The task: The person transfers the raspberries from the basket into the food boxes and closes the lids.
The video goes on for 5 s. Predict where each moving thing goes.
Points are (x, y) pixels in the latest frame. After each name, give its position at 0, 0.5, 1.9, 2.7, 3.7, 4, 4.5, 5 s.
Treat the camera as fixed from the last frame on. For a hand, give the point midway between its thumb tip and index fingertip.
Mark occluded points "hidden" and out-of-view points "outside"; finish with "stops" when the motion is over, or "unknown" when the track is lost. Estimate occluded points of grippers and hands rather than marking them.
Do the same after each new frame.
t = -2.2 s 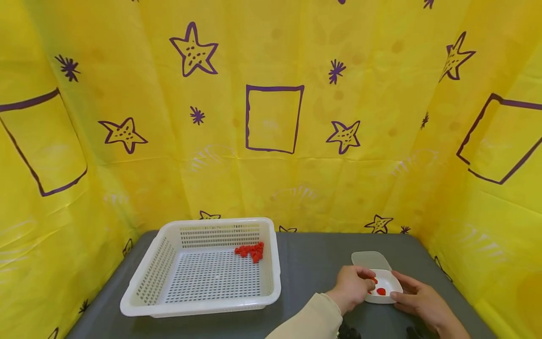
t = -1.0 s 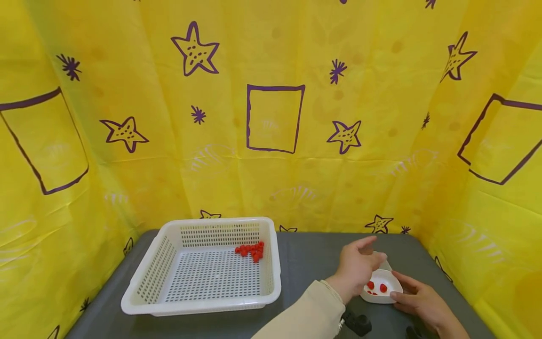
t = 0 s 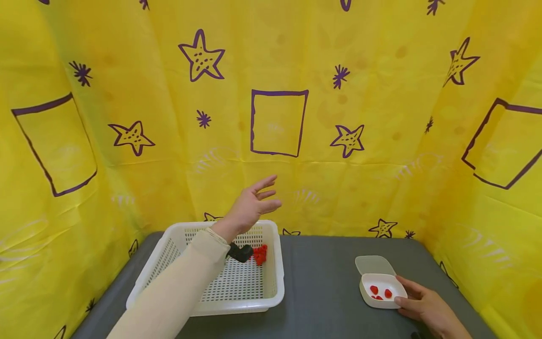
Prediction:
red raspberry: (242, 252) (242, 252) (242, 252) (243, 252) (255, 240) (273, 233) (323, 243) (352, 271)
left hand: (276, 190) (236, 221) (245, 255) (242, 259) (253, 245) (271, 237) (323, 246) (353, 273)

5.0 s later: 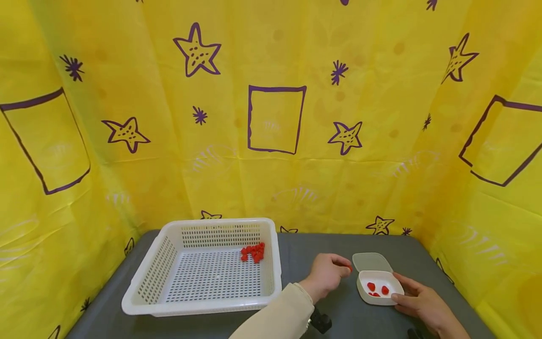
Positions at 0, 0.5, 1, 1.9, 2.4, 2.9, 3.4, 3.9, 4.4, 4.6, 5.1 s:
red raspberry: (350, 268) (361, 277) (366, 277) (365, 282) stops
left hand: (350, 271) (361, 280) (365, 281) (375, 282) (354, 225) (271, 212) (245, 235) (241, 258) (243, 261) (245, 262) (244, 267)

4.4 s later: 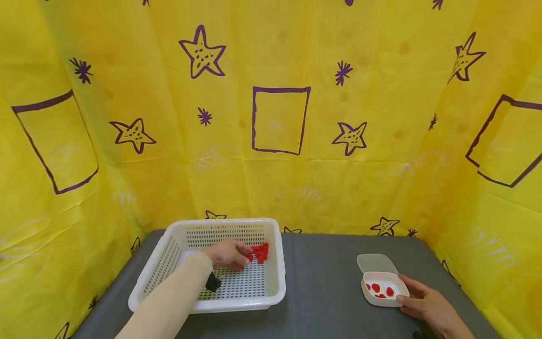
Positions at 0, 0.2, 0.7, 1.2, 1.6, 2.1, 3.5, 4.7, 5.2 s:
red raspberry: (250, 257) (251, 258) (251, 259) (251, 256) (265, 247) (299, 241) (370, 280) stops
left hand: (247, 261) (249, 262) (248, 266) (247, 262) (260, 248) (298, 238) (370, 285) (376, 279) (346, 207)

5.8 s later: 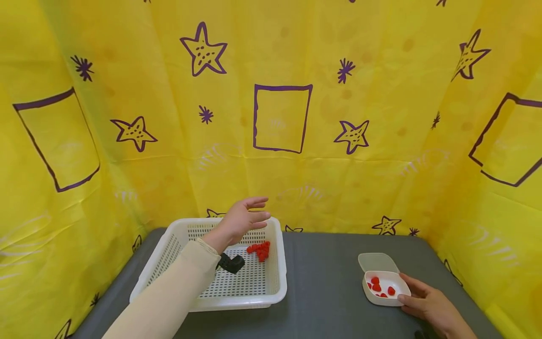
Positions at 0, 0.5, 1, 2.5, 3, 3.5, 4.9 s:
red raspberry: (249, 250) (249, 250) (249, 250) (253, 249) (256, 246) (268, 239) (352, 255)
left hand: (266, 208) (250, 229) (249, 241) (250, 254) (253, 249) (267, 238) (351, 256)

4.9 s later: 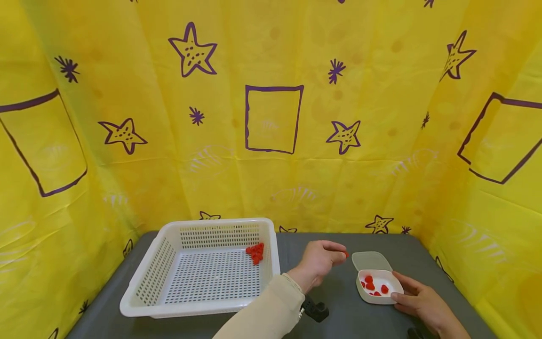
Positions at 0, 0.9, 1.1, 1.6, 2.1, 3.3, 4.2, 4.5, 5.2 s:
red raspberry: (346, 254) (365, 277) (365, 278) (364, 284) stops
left hand: (344, 256) (365, 280) (365, 279) (370, 275) (355, 225) (244, 249) (244, 257) (245, 258) (243, 263)

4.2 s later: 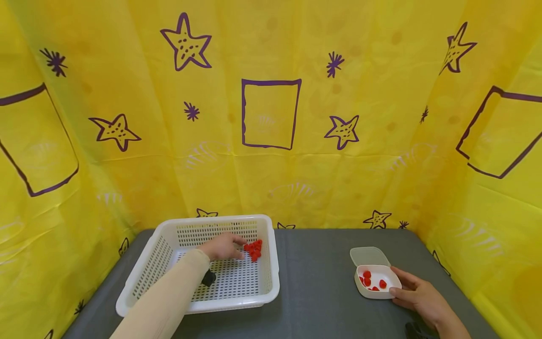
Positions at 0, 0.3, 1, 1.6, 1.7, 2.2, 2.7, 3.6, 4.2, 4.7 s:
red raspberry: (246, 248) (246, 248) (244, 253) (243, 254) (244, 251) (253, 232) (290, 229) (357, 267) (364, 276) (370, 285)
left hand: (242, 254) (243, 256) (241, 261) (239, 259) (239, 255) (251, 233) (287, 229) (357, 268) (365, 279) (366, 275)

